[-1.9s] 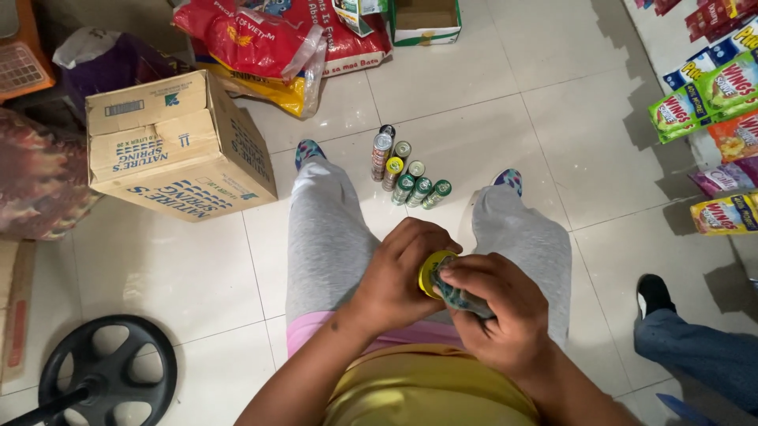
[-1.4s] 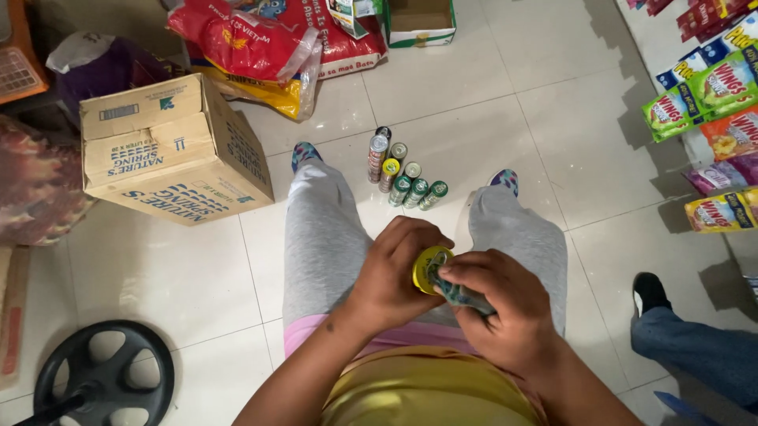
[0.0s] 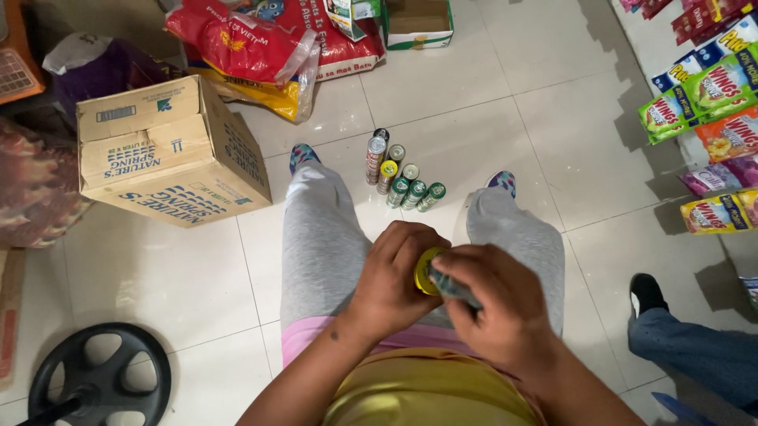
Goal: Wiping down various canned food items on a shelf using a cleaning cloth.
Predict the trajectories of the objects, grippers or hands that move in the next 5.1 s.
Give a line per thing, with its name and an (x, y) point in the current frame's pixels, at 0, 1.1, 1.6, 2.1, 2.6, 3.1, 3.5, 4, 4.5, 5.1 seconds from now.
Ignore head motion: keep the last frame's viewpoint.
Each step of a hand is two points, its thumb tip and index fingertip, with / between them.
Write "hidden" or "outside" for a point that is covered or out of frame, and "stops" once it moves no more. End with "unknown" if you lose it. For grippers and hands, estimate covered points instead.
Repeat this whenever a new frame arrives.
red and yellow Mega sardines can: (429, 272) (436, 284) (434, 284) (432, 280) (433, 284) (434, 285) stops
dark green cleaning cloth: (454, 286) (475, 282) (471, 288) (471, 299) (471, 301) stops
left hand: (448, 286)/(439, 241) (451, 298)/(442, 251) (450, 294)/(443, 252) (448, 291)/(443, 248) (451, 295)/(447, 252) (454, 296)/(448, 253) (453, 298)/(448, 254) (454, 299)/(449, 257) (454, 296)/(451, 257) (456, 302)/(454, 259)
right hand: (449, 284)/(443, 258) (454, 283)/(459, 261) (462, 287)/(455, 261) (459, 298)/(457, 275) (456, 296)/(459, 275) (458, 301)/(455, 278) (455, 301)/(457, 278) (452, 302)/(456, 278) (451, 295)/(459, 275) (453, 303)/(455, 281)

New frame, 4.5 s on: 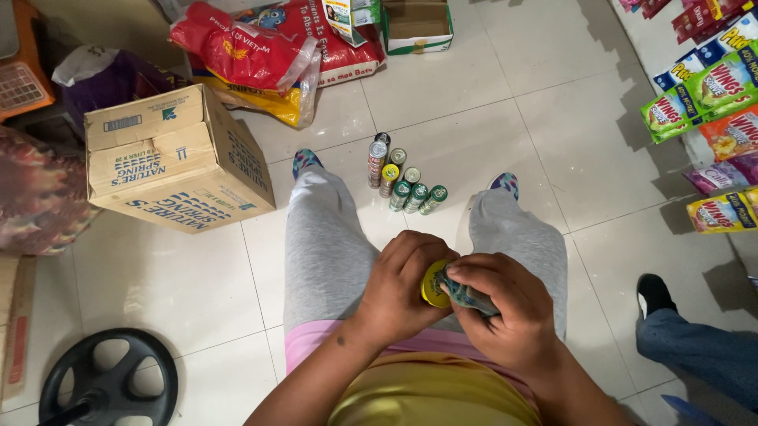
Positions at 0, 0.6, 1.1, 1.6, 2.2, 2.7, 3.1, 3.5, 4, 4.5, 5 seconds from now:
dark green cleaning cloth: (468, 293) (465, 298) (464, 297) (464, 297) (474, 291) (461, 297) (462, 297) (464, 298) (456, 306) (459, 299) (467, 304)
right hand: (450, 290)/(457, 269) (452, 298)/(453, 275) (452, 301)/(449, 276) (449, 296)/(455, 273) (451, 292)/(458, 270) (444, 290)/(453, 269) (452, 292)/(452, 270) (455, 296)/(450, 274) (452, 299)/(451, 275) (449, 291)/(452, 270) (451, 306)/(449, 280)

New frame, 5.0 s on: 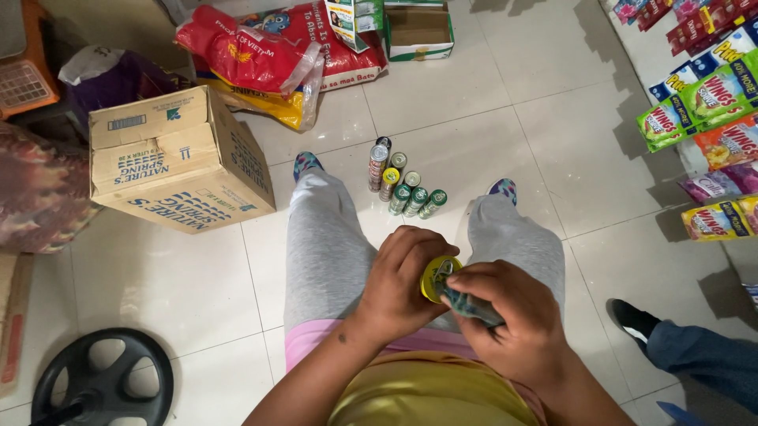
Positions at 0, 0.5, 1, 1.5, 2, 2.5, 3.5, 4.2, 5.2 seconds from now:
red and yellow Mega sardines can: (438, 279) (441, 279) (446, 278) (449, 276) (449, 276) (449, 279) (453, 274) (460, 296) (447, 279)
dark green cleaning cloth: (470, 304) (473, 300) (479, 297) (481, 299) (483, 293) (481, 294) (489, 298) (486, 301) (468, 281)
left hand: (460, 295)/(452, 249) (457, 291)/(457, 249) (463, 290)/(460, 248) (466, 289)/(463, 248) (466, 291)/(464, 246) (469, 297)/(464, 250) (470, 295)/(464, 247) (476, 309)/(478, 260) (465, 280)/(462, 236)
right hand: (453, 306)/(454, 279) (455, 299)/(460, 276) (464, 300)/(466, 274) (469, 303)/(467, 275) (466, 294)/(471, 268) (462, 293)/(469, 270) (465, 301)/(472, 277) (484, 302)/(479, 274) (472, 274)/(461, 249)

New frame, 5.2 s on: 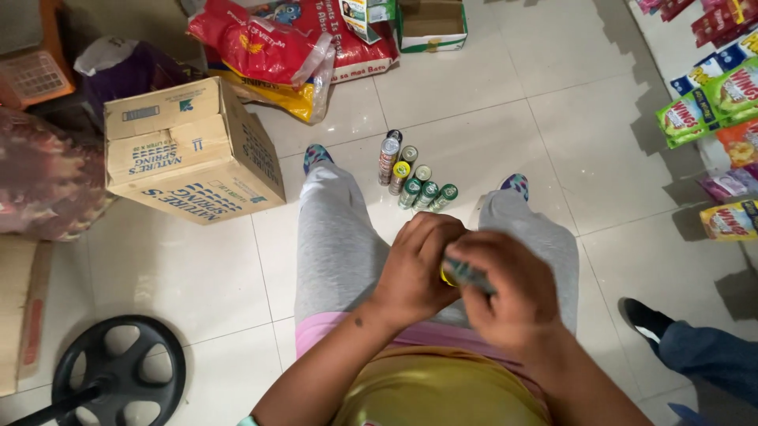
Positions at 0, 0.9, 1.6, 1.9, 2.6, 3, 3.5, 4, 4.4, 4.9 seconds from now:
red and yellow Mega sardines can: (448, 273) (425, 224) (439, 211) (457, 248) (436, 227) (459, 241) (440, 233) (440, 265) stops
dark green cleaning cloth: (468, 276) (542, 244) (441, 244) (465, 210) (452, 230) (467, 244) (453, 263) (466, 242) (458, 250) (456, 256)
left hand: (466, 275)/(463, 230) (393, 176)/(434, 191) (400, 180)/(442, 206) (424, 194)/(469, 203) (403, 184)/(453, 187) (426, 199)/(475, 209) (408, 187)/(453, 200) (418, 215)/(451, 223) (417, 207)/(462, 226) (415, 212)/(459, 228)
right hand: (473, 269)/(460, 244) (516, 238)/(538, 214) (443, 264)/(446, 232) (490, 232)/(465, 210) (453, 256)/(445, 227) (471, 264)/(453, 236) (461, 276)/(465, 243) (457, 248)/(465, 215) (461, 273)/(442, 242) (463, 280)/(438, 248)

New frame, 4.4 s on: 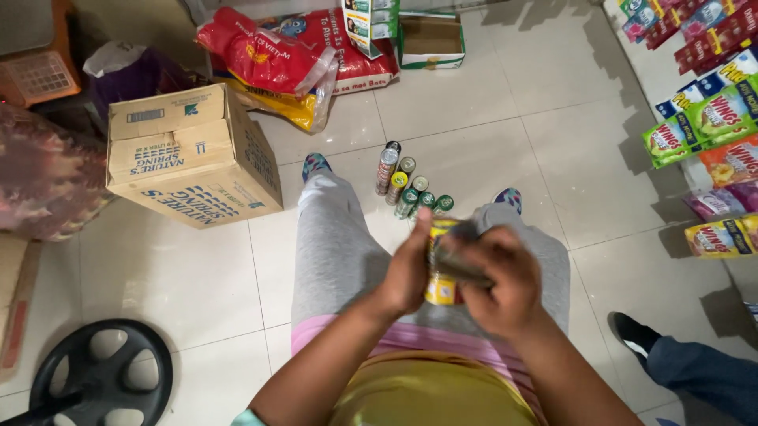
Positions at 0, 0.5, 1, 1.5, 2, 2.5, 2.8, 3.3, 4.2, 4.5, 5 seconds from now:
red and yellow Mega sardines can: (442, 263) (442, 267) (450, 251) (454, 246) (441, 251) (442, 248) (452, 265) (439, 242) (444, 261) (446, 251) (439, 251)
dark green cleaning cloth: (459, 254) (457, 261) (466, 262) (461, 285) (445, 293) (442, 289) (478, 247) (449, 270) (463, 268) (454, 269) (446, 289)
left hand: (419, 211)/(463, 232) (417, 217)/(459, 234) (421, 211)/(465, 223) (420, 208)/(469, 222) (407, 203)/(455, 218) (407, 203)/(454, 228) (427, 217)/(471, 237) (408, 209)/(457, 221) (421, 219)/(457, 231) (414, 214)/(465, 227) (405, 215)/(456, 227)
right hand: (461, 278)/(444, 245) (462, 285)/(440, 251) (458, 281)/(450, 252) (465, 312)/(448, 280) (442, 308)/(435, 281) (444, 309)/(436, 277) (467, 267)/(460, 241) (444, 293)/(431, 268) (461, 277)/(465, 254) (453, 294)/(435, 267) (443, 313)/(428, 287)

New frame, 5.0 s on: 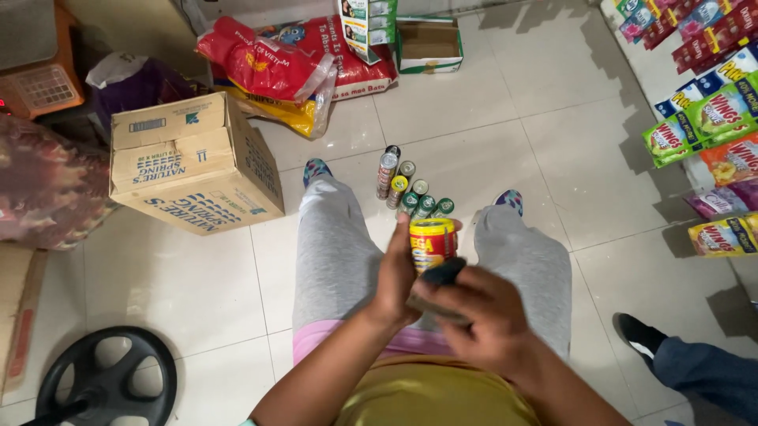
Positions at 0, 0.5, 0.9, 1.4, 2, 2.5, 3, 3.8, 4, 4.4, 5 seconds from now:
red and yellow Mega sardines can: (434, 251) (435, 254) (460, 279) (439, 249) (429, 243) (431, 231) (435, 243) (422, 232) (444, 262) (424, 232) (430, 234)
dark green cleaning cloth: (439, 290) (441, 299) (488, 241) (449, 288) (446, 283) (453, 260) (449, 244) (431, 257) (464, 223) (436, 251) (441, 253)
left hand: (399, 215)/(451, 226) (398, 212)/(450, 224) (438, 236)/(475, 247) (402, 219)/(448, 233) (391, 220)/(437, 227) (394, 219)/(435, 212) (412, 221)/(432, 218) (389, 213)/(427, 201) (423, 238)/(444, 221) (391, 220)/(422, 208) (403, 221)/(438, 206)
right hand: (437, 314)/(421, 288) (417, 320)/(427, 288) (465, 252)/(474, 233) (437, 311)/(436, 273) (436, 295)/(450, 262) (435, 286)/(446, 242) (444, 272)/(468, 220) (433, 285)/(442, 240) (459, 258)/(465, 211) (436, 280)/(437, 238) (444, 279)/(440, 241)

